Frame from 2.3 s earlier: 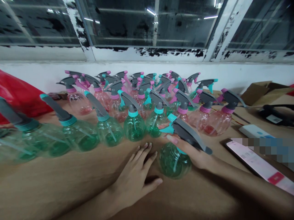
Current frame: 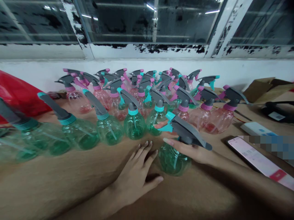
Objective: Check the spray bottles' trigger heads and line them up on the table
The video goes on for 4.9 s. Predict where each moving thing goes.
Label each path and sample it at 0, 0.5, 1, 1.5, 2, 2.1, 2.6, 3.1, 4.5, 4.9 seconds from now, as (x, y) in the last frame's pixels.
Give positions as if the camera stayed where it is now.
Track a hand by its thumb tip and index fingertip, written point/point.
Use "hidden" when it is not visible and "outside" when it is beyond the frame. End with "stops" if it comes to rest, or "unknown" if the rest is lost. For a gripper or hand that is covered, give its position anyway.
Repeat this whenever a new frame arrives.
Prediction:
green spray bottle with grey and teal trigger: (176, 150) (175, 153) (174, 155) (110, 189) outside outside outside outside outside outside
green spray bottle with grey and teal trigger: (12, 147) (12, 147) (12, 147) (12, 147) (12, 147) (12, 147) (10, 150) (13, 150) (152, 168) (165, 158)
left hand: (162, 179)/(158, 152) (162, 179)/(157, 152) (163, 181)/(160, 149) (125, 210)/(112, 173) outside outside outside outside (160, 204)/(151, 167) (182, 190)/(165, 146)

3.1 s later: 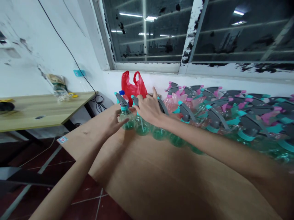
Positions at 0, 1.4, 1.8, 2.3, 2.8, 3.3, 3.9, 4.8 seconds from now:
green spray bottle with grey and teal trigger: (126, 115) (147, 119) stops
green spray bottle with grey and teal trigger: (142, 120) (258, 198) (283, 201) outside outside outside stops
left hand: (128, 119)/(124, 111) outside/(287, 200) outside (257, 216)/(265, 178) (254, 215)/(259, 179) (259, 214)/(261, 186) (257, 214)/(259, 184) (261, 216)/(262, 186)
right hand: (136, 104)/(138, 100) outside outside outside outside outside outside outside

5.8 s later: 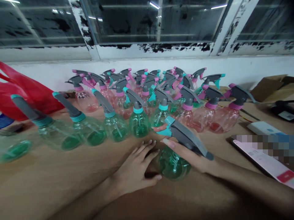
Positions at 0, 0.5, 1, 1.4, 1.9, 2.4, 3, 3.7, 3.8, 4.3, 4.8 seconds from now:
right hand: (164, 143)/(157, 131) (165, 141)/(161, 135) (165, 141)/(160, 129) (165, 141)/(160, 130) (165, 142)/(160, 130) (164, 142)/(160, 131) (166, 144)/(160, 131) (165, 143)/(159, 130) (165, 144)/(160, 129) (165, 144)/(162, 131) (167, 142)/(167, 142)

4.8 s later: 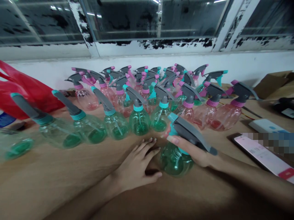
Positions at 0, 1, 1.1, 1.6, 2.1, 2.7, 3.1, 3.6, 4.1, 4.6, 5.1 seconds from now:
green spray bottle with grey and teal trigger: (179, 153) (177, 151) (177, 151) (177, 153) (163, 161) (62, 211) outside outside (20, 145) (23, 140) (22, 136)
green spray bottle with grey and teal trigger: (55, 129) (55, 129) (55, 129) (55, 129) (55, 129) (55, 129) (55, 129) (55, 129) (55, 136) (55, 137) (46, 155)
left hand: (158, 175)/(159, 149) (159, 175)/(159, 150) (159, 175)/(159, 150) (159, 176)/(161, 149) (161, 182)/(157, 147) (92, 215)/(68, 182) outside (1, 168)/outside (25, 148)/(7, 144) (27, 142)/(15, 135) outside
right hand: (167, 140)/(167, 140) (168, 139)/(162, 128) (167, 139)/(162, 127) (166, 146)/(157, 129) (152, 152)/(147, 135) outside/(21, 187) unknown

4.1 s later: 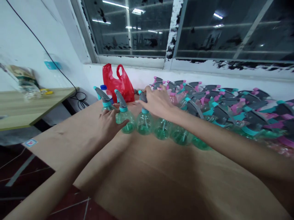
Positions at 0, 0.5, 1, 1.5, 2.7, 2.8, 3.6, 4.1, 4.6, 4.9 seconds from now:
green spray bottle with grey and teal trigger: (125, 116) (126, 114) (127, 111) stops
green spray bottle with grey and teal trigger: (144, 118) (144, 119) (144, 130) (167, 162) (272, 172) (272, 171) (263, 171) (265, 171) stops
left hand: (127, 119)/(120, 113) (129, 116)/(124, 109) (133, 131)/(128, 120) (178, 181)/(166, 150) (254, 213)/(247, 158) (250, 207)/(243, 158) (228, 187)/(224, 165) (226, 183)/(225, 164) stops
right hand: (139, 100)/(146, 93) (141, 100)/(144, 95) (137, 110)/(137, 108) (172, 160)/(172, 141) (280, 157)/(281, 147) (280, 156)/(280, 146) (277, 152)/(268, 141) (277, 154)/(271, 145) (283, 154)/(272, 145) (282, 154)/(272, 144)

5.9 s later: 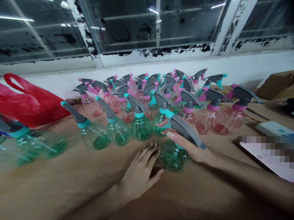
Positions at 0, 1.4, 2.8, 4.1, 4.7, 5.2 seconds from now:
right hand: (167, 136)/(163, 127) (168, 140)/(161, 130) (167, 139)/(163, 130) (166, 139)/(162, 128) (167, 138)/(163, 130) (168, 136)/(165, 134)

